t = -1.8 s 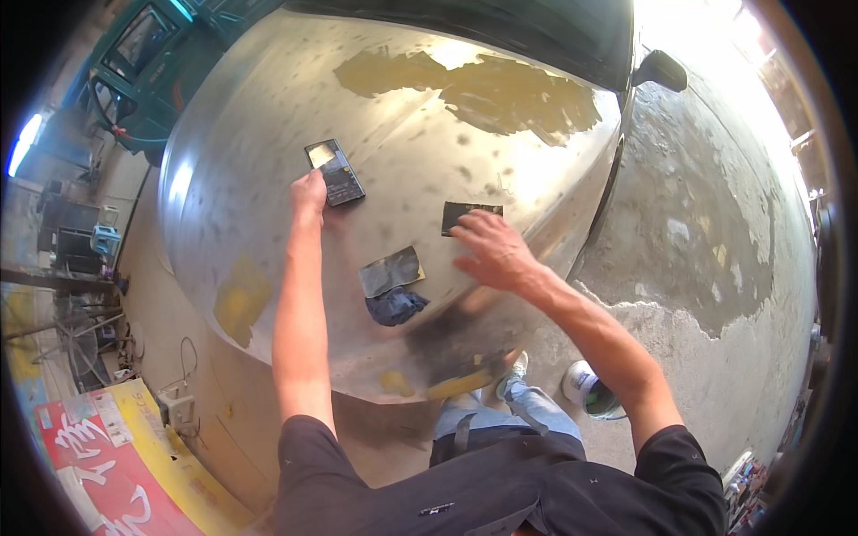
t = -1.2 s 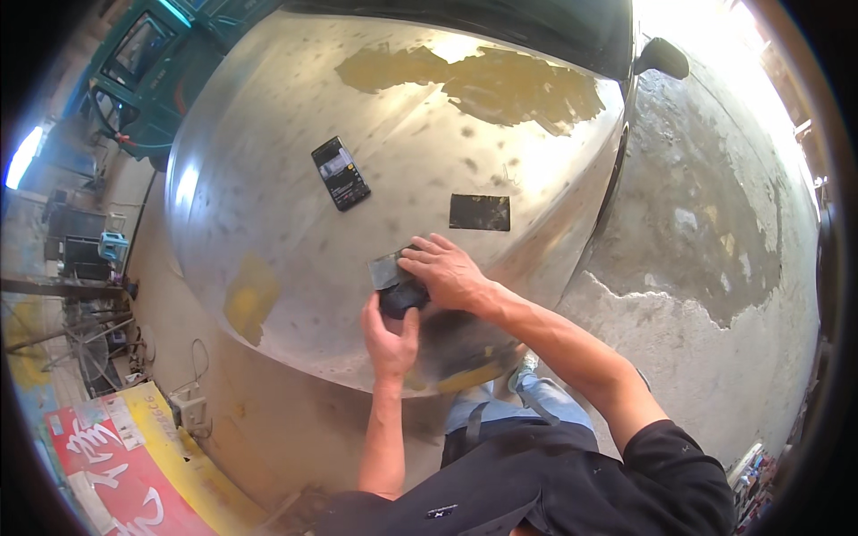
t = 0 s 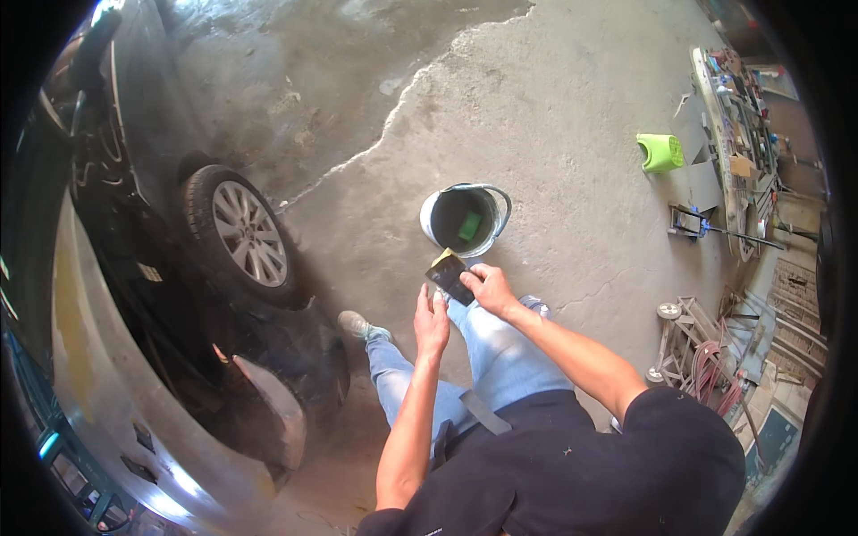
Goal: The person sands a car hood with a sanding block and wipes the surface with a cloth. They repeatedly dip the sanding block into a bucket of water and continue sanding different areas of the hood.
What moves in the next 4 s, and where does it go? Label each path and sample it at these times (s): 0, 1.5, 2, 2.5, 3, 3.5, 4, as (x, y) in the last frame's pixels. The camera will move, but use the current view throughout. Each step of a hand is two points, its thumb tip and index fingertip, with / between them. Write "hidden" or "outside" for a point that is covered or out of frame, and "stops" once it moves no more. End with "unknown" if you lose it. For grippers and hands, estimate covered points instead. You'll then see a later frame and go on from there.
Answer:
dark blue cloth: hidden (478, 217) (575, 241) (530, 206) (322, 404) (253, 486) (164, 380)
black and yellow sanding block: (452, 276) (519, 237) (668, 249) (515, 232) (446, 324) (380, 416) (385, 408)
left hand: (438, 292)/(426, 282) (455, 273)/(443, 270) (494, 209)/(502, 213) (509, 212)/(532, 207) (332, 405)/(320, 380) (279, 466)/(249, 473) (195, 359)/(161, 361)
right hand: (461, 274)/(464, 279) (534, 246)/(539, 246) (676, 273)/(664, 265) (526, 229)/(520, 232) (463, 319)/(467, 322) (389, 416)/(393, 415) (392, 408)/(397, 405)

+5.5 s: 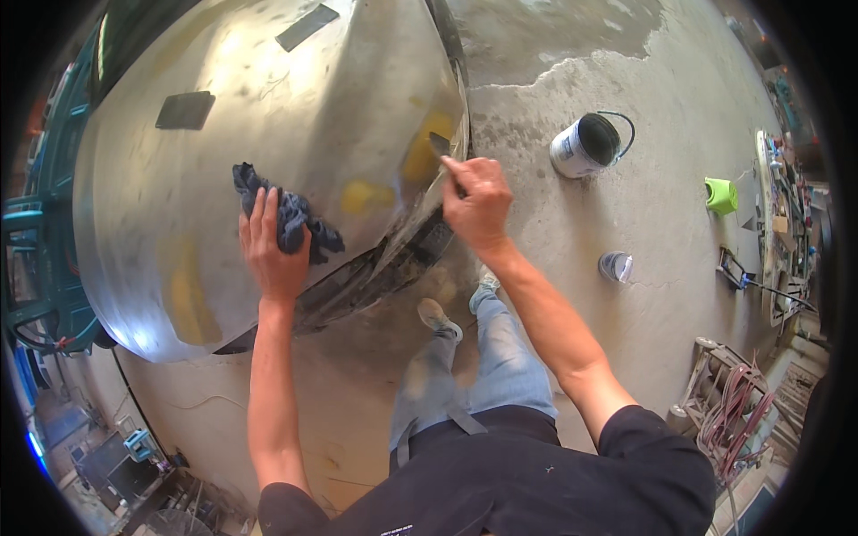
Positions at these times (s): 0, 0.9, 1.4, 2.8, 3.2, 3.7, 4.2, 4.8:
dark blue cloth: (288, 214) (284, 207) (284, 207) (302, 164) stops
black and yellow sanding block: (442, 150) (479, 231) (436, 174) (382, 212) (396, 193) (383, 198) (397, 166) (418, 128)
left hand: (296, 223)/(276, 189) (402, 225)/(401, 180) (346, 283)/(338, 243) (329, 180)/(323, 144) (328, 181)/(323, 145) (329, 181)/(324, 146) (328, 183)/(323, 148) (331, 197)/(321, 155)
right hand: (450, 177)/(446, 161) (485, 231)/(479, 223) (434, 200)/(436, 172) (364, 233)/(385, 191) (375, 214)/(403, 176) (359, 219)/(383, 181) (374, 195)/(393, 156) (396, 152)/(417, 116)

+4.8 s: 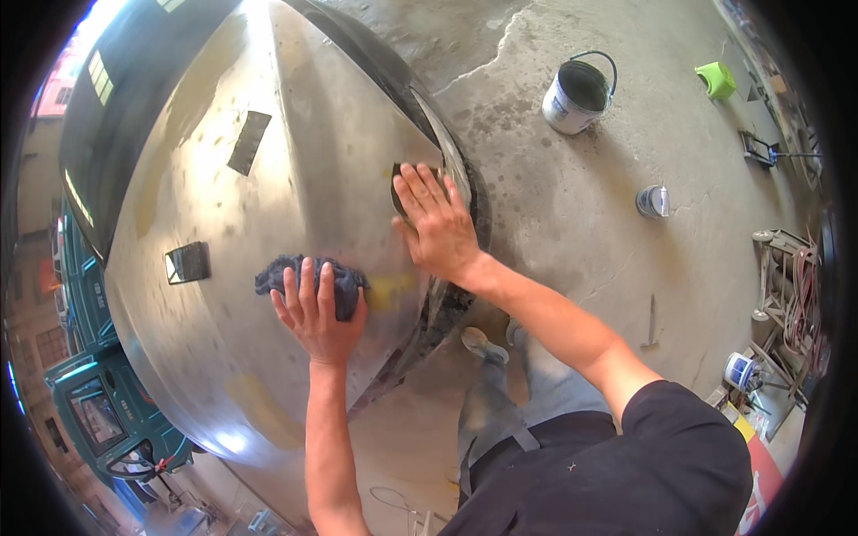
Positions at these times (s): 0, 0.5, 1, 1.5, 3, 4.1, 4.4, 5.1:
dark blue cloth: (312, 284) (312, 291) (312, 291) (302, 222) (299, 212) (286, 263) (286, 290) (286, 290)
black and yellow sanding block: (405, 189) (474, 203) (400, 185) (390, 175) (385, 173) (355, 305) (380, 327) (484, 311)
left hand: (356, 290)/(328, 262) (424, 200)/(379, 170) (403, 261)/(361, 227) (349, 215)/(322, 187) (345, 212)/(320, 185) (313, 272)/(298, 252) (363, 329)/(345, 302) (394, 308)/(376, 271)
right hand: (395, 222)/(398, 177) (467, 210)/(465, 175) (396, 215)/(392, 175) (376, 205)/(380, 156) (374, 198)/(375, 154) (352, 335)/(346, 297) (384, 353)/(378, 321) (477, 316)/(462, 318)

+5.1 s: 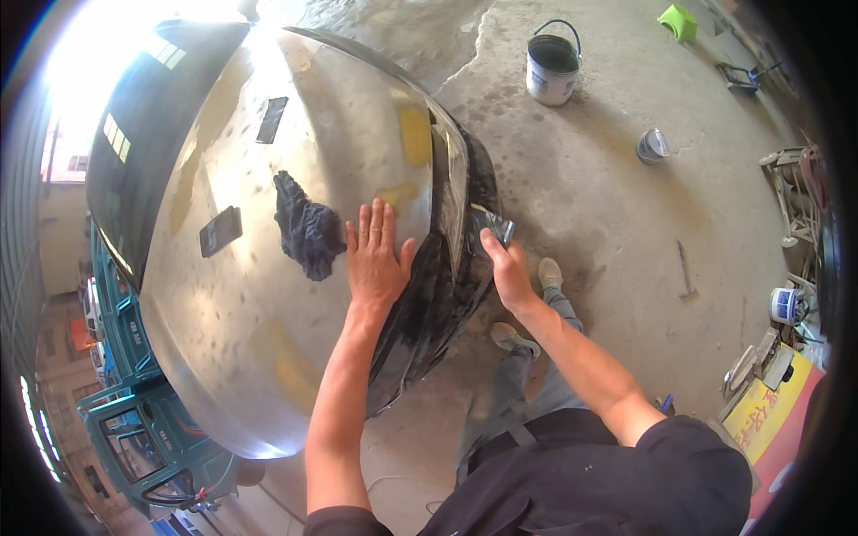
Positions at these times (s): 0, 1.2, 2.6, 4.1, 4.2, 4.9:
dark blue cloth: (307, 228) (307, 212) (310, 214) (309, 211) (312, 211) (305, 217)
black and yellow sanding block: (493, 225) (391, 217) (401, 230) (393, 230) (390, 226) (404, 225)
left hand: (409, 240)/(386, 205) (348, 231)/(318, 205) (354, 229)/(339, 204) stops
right hand: (487, 228)/(475, 240) (381, 241)/(383, 197) (384, 250)/(391, 207) (384, 250)/(382, 205) (385, 251)/(384, 206) (398, 256)/(391, 210)

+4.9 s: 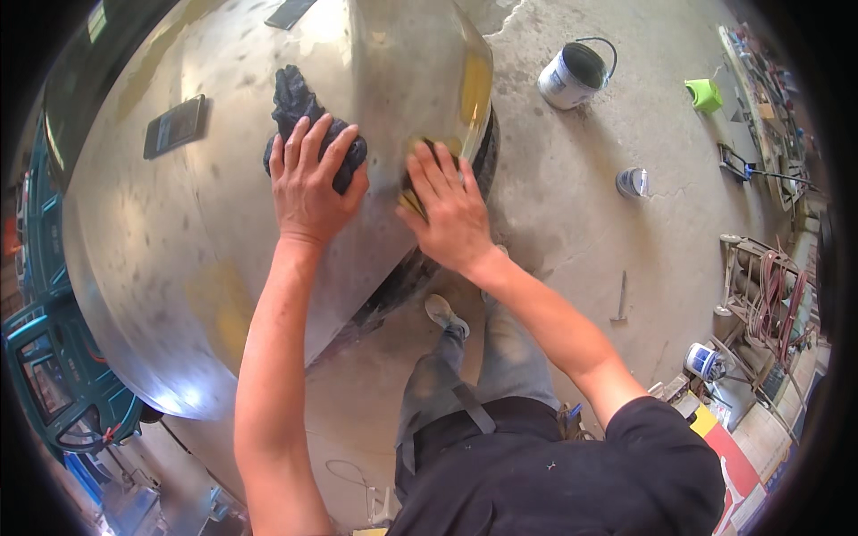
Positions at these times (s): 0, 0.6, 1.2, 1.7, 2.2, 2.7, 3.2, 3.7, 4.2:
black and yellow sanding block: (421, 180) (419, 176) (407, 174) (408, 177) (425, 198) (410, 172) (404, 159) (422, 175) (425, 186)
right hand: (400, 213)/(413, 158) (403, 212)/(411, 156) (395, 209)/(404, 150) (396, 211)/(404, 151) (407, 221)/(412, 161) (403, 205)/(410, 150) (396, 190)/(401, 135) (402, 194)/(408, 138) (408, 211)/(414, 152)

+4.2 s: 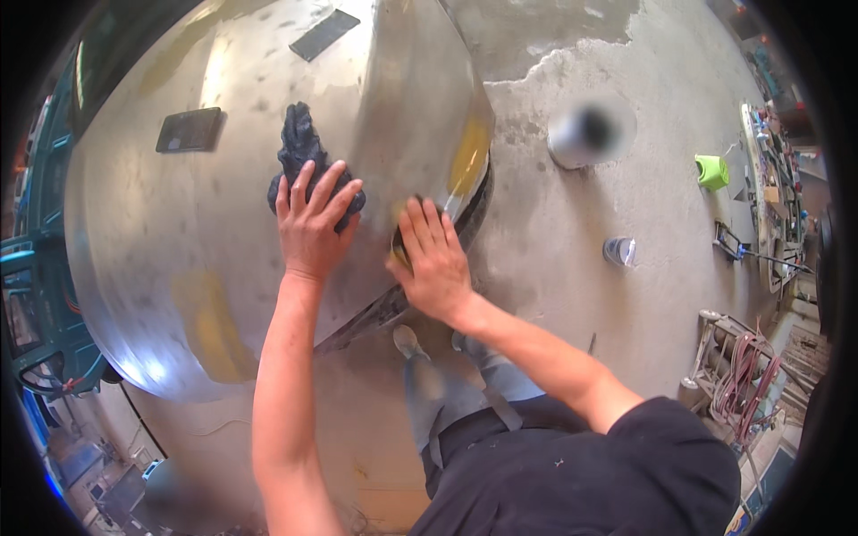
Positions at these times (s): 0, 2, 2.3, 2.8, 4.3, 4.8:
dark blue cloth: (310, 167) (319, 163) (312, 187) (312, 187) (321, 167) (316, 167)
black and yellow sanding block: (406, 240) (412, 189) (449, 215) (510, 259) (407, 238) (393, 228)
left hand: (350, 210)/(359, 181) (355, 207)/(355, 170) (380, 255)/(379, 213) (418, 231)/(403, 186) (351, 207)/(358, 182) (350, 208)/(357, 182)
right hand: (386, 259)/(403, 207) (391, 225)/(400, 184) (474, 232)/(482, 199) (507, 260)/(500, 242) (374, 258)/(399, 210) (375, 251)/(400, 199)

